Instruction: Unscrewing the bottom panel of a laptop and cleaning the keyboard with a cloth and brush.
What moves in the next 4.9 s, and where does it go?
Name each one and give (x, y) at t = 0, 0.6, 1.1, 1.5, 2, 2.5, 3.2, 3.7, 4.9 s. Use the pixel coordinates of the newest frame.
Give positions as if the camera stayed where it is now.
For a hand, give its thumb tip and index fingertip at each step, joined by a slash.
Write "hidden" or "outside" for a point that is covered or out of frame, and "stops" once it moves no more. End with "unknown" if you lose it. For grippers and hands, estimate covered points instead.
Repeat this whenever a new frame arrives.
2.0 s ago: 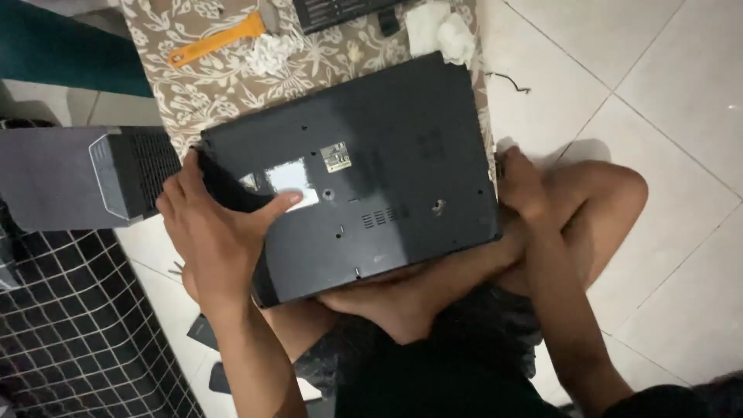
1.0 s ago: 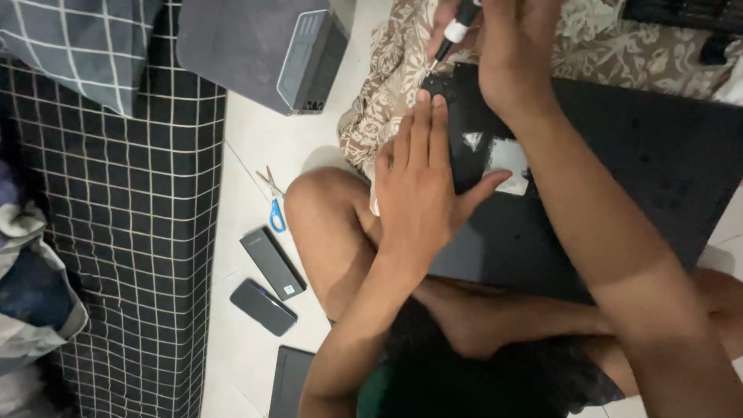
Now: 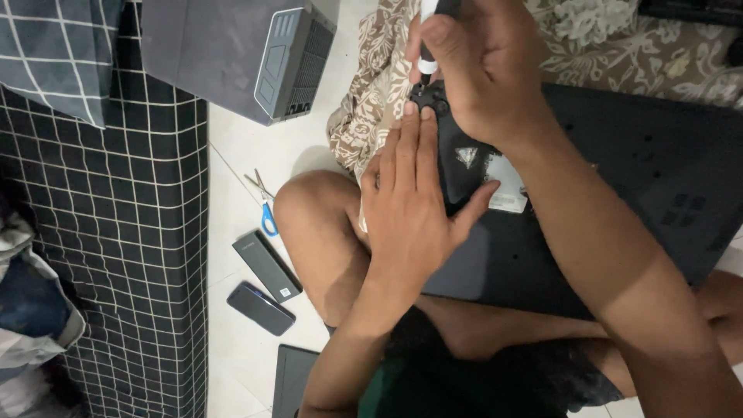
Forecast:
black and white screwdriver: (431, 44) (427, 46) (432, 41) (429, 40) (430, 45) (431, 45) (436, 42) (436, 78) (440, 86)
left hand: (496, 181)/(429, 114) (491, 178)/(429, 114) (492, 179)/(430, 112) (491, 178)/(428, 114) (496, 177)/(413, 96) (483, 171)/(415, 94) (380, 112)/(387, 49) (427, 60)/(480, 51) (464, 45)/(466, 81)
right hand: (433, 38)/outside (425, 41)/outside (441, 28)/outside (437, 29)/outside (435, 32)/outside (432, 35)/outside (403, 84)/(405, 58) unknown

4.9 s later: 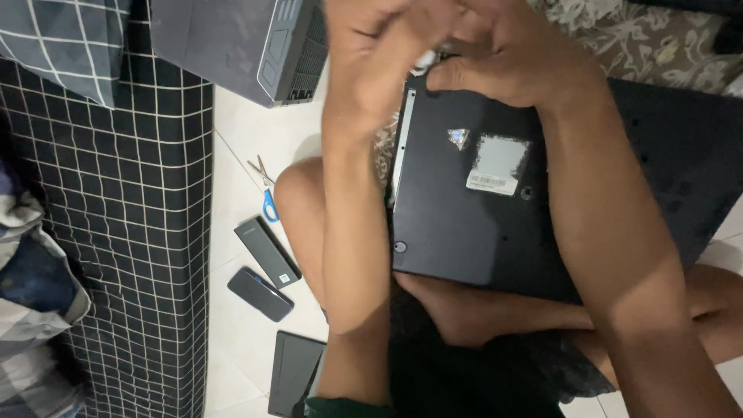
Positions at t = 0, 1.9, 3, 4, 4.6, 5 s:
black and white screwdriver: (427, 56) (412, 45) (415, 43) (422, 45) (422, 48) (414, 37)
left hand: (443, 5)/(448, 44) (400, 1)/(378, 37) (403, 7)/(381, 46) outside/(397, 26) unknown
right hand: (419, 75)/outside (421, 59)/(449, 63) (413, 66)/(455, 69) (422, 57)/(401, 26) (416, 69)/(433, 53) (427, 57)/(412, 38)

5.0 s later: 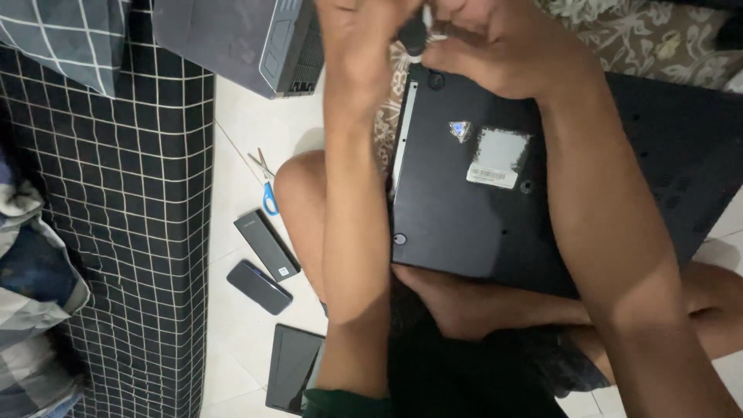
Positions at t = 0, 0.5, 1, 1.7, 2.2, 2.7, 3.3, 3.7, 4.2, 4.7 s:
black and white screwdriver: (416, 33) (434, 44) (427, 44) (402, 31) (426, 39) (435, 44) (425, 49) (416, 38) (441, 53) outside
left hand: outside/(367, 12) outside/(419, 31) outside/(398, 30) outside/(361, 21) outside/(398, 24) (436, 2)/(480, 17) outside/(484, 13) outside/(421, 26) (429, 10)/(479, 22) (343, 24)/outside
right hand: (429, 54)/(414, 34) (417, 65)/(394, 20) (402, 76)/(407, 8) (416, 41)/(424, 43) (423, 62)/(411, 32) (408, 68)/outside (418, 63)/(429, 44) (418, 54)/(401, 4) (425, 59)/(435, 53) (428, 21)/(458, 29)

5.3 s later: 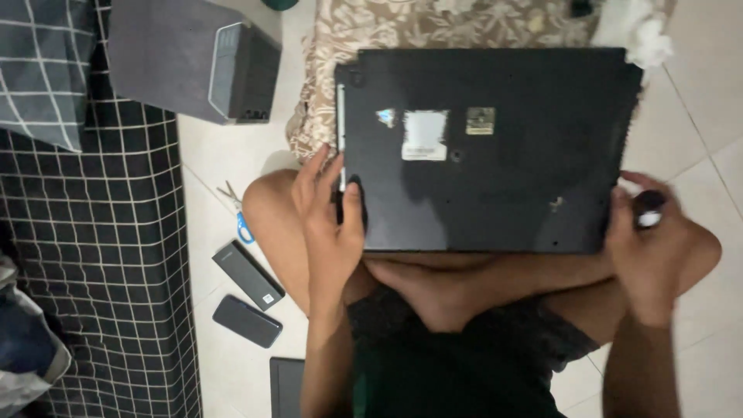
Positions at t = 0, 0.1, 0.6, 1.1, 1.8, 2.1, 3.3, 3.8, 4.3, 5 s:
black and white screwdriver: (648, 211) (643, 228) (647, 223) (594, 165) (598, 160) (597, 157) (637, 221) (551, 319) (536, 342) (511, 340)
tiny screw: hidden hidden hidden hidden hidden hidden hidden (501, 294) (473, 330) (441, 327)
left hand: (348, 186)/(338, 156) (349, 184)/(343, 157) (370, 175)/(345, 143) outside outside outside (505, 166)/(481, 162) (498, 304)/(489, 290) (477, 335)/(463, 329) (441, 333)/(434, 329)
right hand: (624, 185)/(624, 176) (617, 199)/(617, 184) (609, 209)/(614, 190) (591, 170)/(568, 173) (589, 166)/(583, 181) (588, 164)/(583, 180) (644, 229)/(636, 234) (555, 324)/(544, 304) (524, 340)/(525, 327) (514, 351)/(502, 342)

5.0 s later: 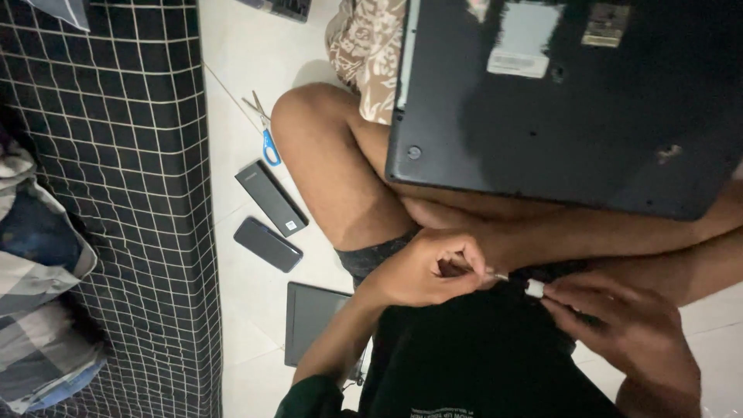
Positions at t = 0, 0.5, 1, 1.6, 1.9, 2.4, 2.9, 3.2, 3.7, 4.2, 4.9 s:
black and white screwdriver: (557, 297) (464, 269) (461, 255) (541, 276) (560, 281) (638, 304) (698, 297) (713, 293) (723, 284) (731, 271) outside
tiny screw: (490, 275) (422, 244) (432, 245) (497, 242) (515, 249) (588, 257) (654, 247) (671, 238) (668, 232) (682, 221) (684, 217)
left hand: (489, 281)/(483, 276) (419, 250)/(408, 238) (425, 241)/(416, 238) (496, 239)/(493, 241) (513, 244)/(510, 245) (584, 249)/(579, 249) (657, 239)/(647, 241) (672, 233)/(664, 238) (666, 229)/(671, 228) (681, 215)/(682, 223) (676, 213)/(687, 229)
right hand: (557, 308)/(546, 298) (480, 287)/(464, 271) (470, 269)/(450, 248) (531, 287)/(531, 254) (546, 290)/(554, 262) (616, 297)/(635, 280) (682, 290)/(697, 284) (692, 284)/(714, 273) (705, 278)/(728, 264) (714, 296)/(721, 260) outside

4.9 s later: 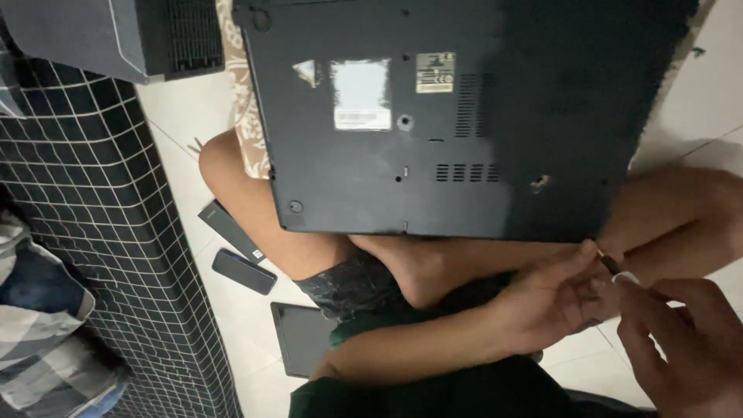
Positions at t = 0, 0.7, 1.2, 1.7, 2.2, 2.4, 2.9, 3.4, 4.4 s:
black and white screwdriver: (636, 288) (622, 267) (622, 262) (629, 268) (627, 254) (613, 248) (642, 240) (636, 243) (624, 258)
left hand: (589, 243)/(601, 260) (601, 266)/(586, 272) (609, 283)/(601, 287) (617, 267)/(633, 259) (611, 265)/(621, 252) (607, 253)/(614, 265) (611, 260)/(614, 253) (618, 261)/(614, 255) (604, 275)/(605, 243)
right hand: (645, 303)/(640, 306) (629, 277)/(640, 304) (650, 293)/(638, 297) (629, 283)/(636, 281) (618, 268)/(624, 248) (641, 281)/(625, 280) (637, 248)/(636, 233) (623, 253)/(613, 242) (616, 276)/(606, 246)

